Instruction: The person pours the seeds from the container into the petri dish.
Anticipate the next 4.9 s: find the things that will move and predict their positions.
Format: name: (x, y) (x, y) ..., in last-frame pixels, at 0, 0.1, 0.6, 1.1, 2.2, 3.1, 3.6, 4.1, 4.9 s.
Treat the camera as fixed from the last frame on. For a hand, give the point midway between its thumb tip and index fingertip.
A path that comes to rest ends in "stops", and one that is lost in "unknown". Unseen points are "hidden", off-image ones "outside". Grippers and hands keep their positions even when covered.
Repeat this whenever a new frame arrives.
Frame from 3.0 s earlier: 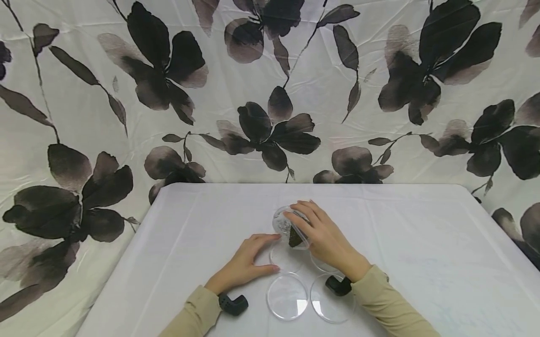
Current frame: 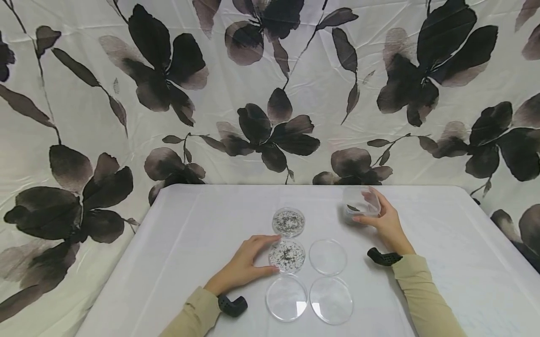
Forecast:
clear round petri dish lid: (327, 256) (327, 256) (327, 256) (327, 256) (327, 256) (324, 255) (317, 249) (309, 247) (289, 248)
right hand: (352, 201) (354, 202) (356, 204) (364, 212) (327, 252) (317, 249) (308, 241) (299, 238) (277, 243)

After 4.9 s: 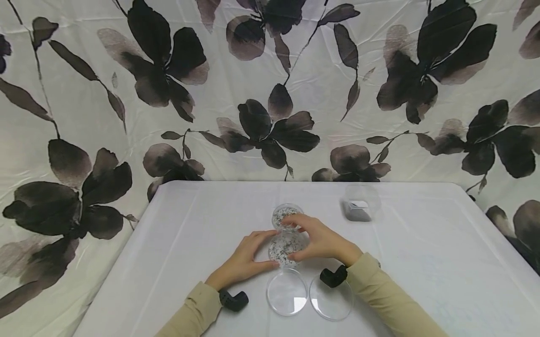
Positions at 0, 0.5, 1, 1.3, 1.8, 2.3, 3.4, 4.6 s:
left hand: (270, 245) (268, 245) (269, 247) (269, 247) (269, 247) (256, 253) (276, 291) (275, 290)
right hand: (277, 239) (271, 250) (272, 253) (273, 251) (277, 247) (308, 213) (358, 197) (351, 199)

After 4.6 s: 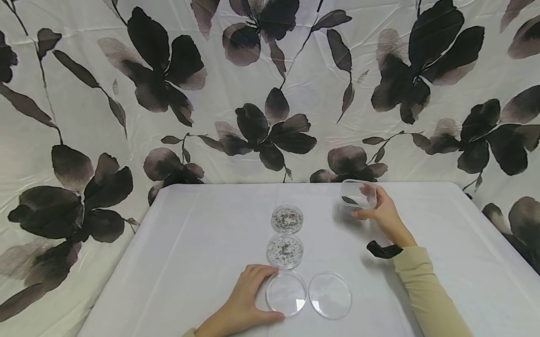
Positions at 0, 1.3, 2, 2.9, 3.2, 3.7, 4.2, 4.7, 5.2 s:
clear plastic seed container: (359, 196) (322, 216) (306, 240) (300, 255) (298, 257) (295, 260) stops
right hand: (348, 199) (313, 214) (302, 229) (294, 244) (292, 246) stops

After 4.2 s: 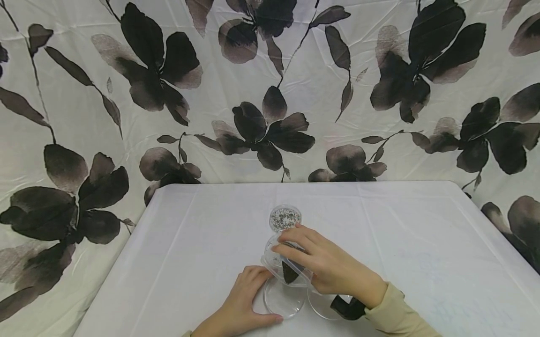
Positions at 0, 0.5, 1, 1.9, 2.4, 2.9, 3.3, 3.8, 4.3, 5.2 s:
clear plastic seed container: (292, 263) (291, 263) (293, 262) (294, 258) (293, 261) (294, 259) (303, 243) (329, 216) (356, 207) (358, 211)
right hand: (287, 252) (287, 252) (287, 250) (292, 248) (290, 250) (288, 250) (295, 240) (321, 215) (349, 205) (359, 218)

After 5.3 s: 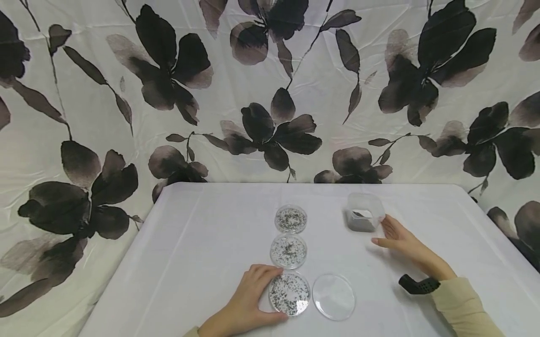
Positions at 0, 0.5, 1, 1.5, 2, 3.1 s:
clear round petri dish lid: (334, 297) (334, 297) (332, 294) (322, 290) (303, 285) (287, 294)
right hand: (367, 225) (337, 281) (319, 293) (314, 278) (294, 272) (272, 300)

